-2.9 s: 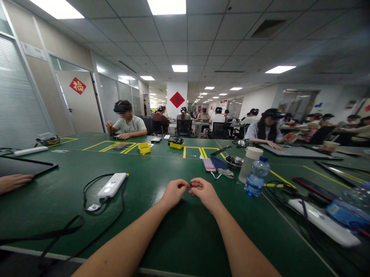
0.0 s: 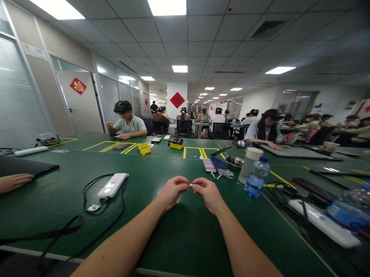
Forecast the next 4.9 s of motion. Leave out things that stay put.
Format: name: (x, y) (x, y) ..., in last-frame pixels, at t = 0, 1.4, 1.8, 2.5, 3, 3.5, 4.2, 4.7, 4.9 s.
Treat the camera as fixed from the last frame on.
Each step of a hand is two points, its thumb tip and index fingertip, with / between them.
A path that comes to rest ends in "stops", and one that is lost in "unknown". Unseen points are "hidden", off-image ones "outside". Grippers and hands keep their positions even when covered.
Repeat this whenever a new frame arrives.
small silver and orange part: (191, 185) (192, 186) (190, 186) hidden hidden hidden hidden (188, 192) (189, 192)
left hand: (189, 187)/(188, 183) (193, 192)/(194, 182) (190, 184)/(193, 188) (172, 184)/(172, 185) (150, 175)/(150, 176) (189, 196)/(194, 190) (188, 203)/(191, 202) (188, 194)/(189, 191) (188, 194)/(191, 190)
right hand: (194, 186)/(194, 184) (194, 184)/(193, 183) (192, 188)/(193, 182) (196, 183)/(193, 185) (194, 185)/(191, 187) (202, 195)/(197, 192) (195, 210)/(197, 208) (194, 195)/(192, 195) (193, 193)/(191, 192)

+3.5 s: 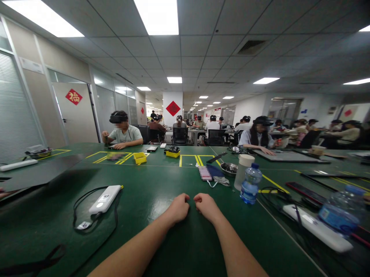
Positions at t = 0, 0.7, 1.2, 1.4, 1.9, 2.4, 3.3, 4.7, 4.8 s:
left hand: (186, 206)/(190, 200) (185, 214)/(187, 213) (184, 205)/(185, 201) (184, 204)/(187, 200) (184, 202)/(186, 197) (186, 203)/(187, 197) (185, 205)/(188, 199) (187, 205)/(189, 200) (187, 205)/(189, 202)
right hand: (199, 205)/(194, 201) (192, 221)/(194, 219) (191, 205)/(188, 205) (189, 203)/(187, 202) (190, 202)/(188, 200) (191, 202)/(190, 199) (191, 203)/(189, 200) (190, 204)/(189, 200) (189, 205)/(189, 201)

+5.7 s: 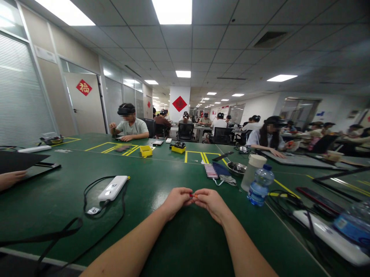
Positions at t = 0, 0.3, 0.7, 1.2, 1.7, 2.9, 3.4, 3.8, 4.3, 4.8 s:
right hand: (197, 197)/(195, 194) (195, 199)/(195, 198) (199, 190)/(196, 194) (197, 196)/(195, 195) (198, 190)/(196, 194) (197, 193)/(196, 195) (194, 202)/(193, 198) (195, 197)/(193, 194) stops

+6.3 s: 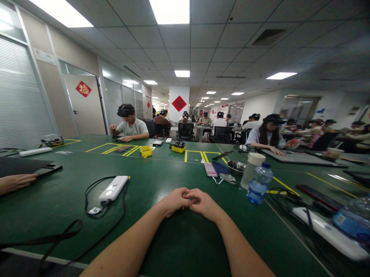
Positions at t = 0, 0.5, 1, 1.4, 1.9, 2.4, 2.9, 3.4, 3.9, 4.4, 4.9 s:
left hand: (191, 206)/(193, 198) (194, 192)/(195, 194) (193, 192)/(195, 194) (188, 188)/(190, 194) (185, 186)/(187, 191) (192, 200)/(192, 202) (148, 186)/(148, 188) (138, 188)/(135, 188) (170, 193)/(168, 193) (188, 202)/(190, 203) (184, 200)/(188, 197)
right hand: (191, 207)/(185, 199) (193, 194)/(190, 190) (190, 199)/(190, 185) (191, 193)/(190, 186) (199, 187)/(193, 189) (199, 186)/(193, 191) (199, 185)/(193, 192) (198, 186)/(192, 194) (198, 187)/(192, 194) (194, 206)/(191, 202) (194, 203)/(193, 202)

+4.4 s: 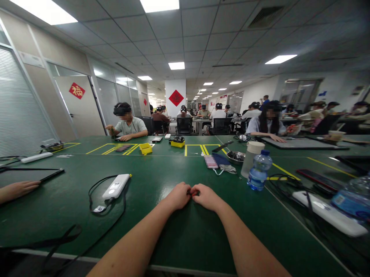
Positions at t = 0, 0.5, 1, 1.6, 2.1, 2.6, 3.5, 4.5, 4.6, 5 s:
left hand: (189, 195)/(191, 195) (185, 193)/(189, 190) (192, 191)/(192, 185) (193, 190)/(193, 186) (193, 191)/(196, 188) (192, 191)/(196, 189) (192, 189)/(193, 185) (194, 191)/(195, 188) (194, 191)/(195, 187) (193, 190)/(193, 184)
right hand: (195, 198)/(192, 195) (195, 195)/(194, 195) (195, 190)/(194, 187) (195, 188)/(195, 185) (195, 190)/(194, 188) (195, 189)/(193, 188) (194, 188)/(195, 186) stops

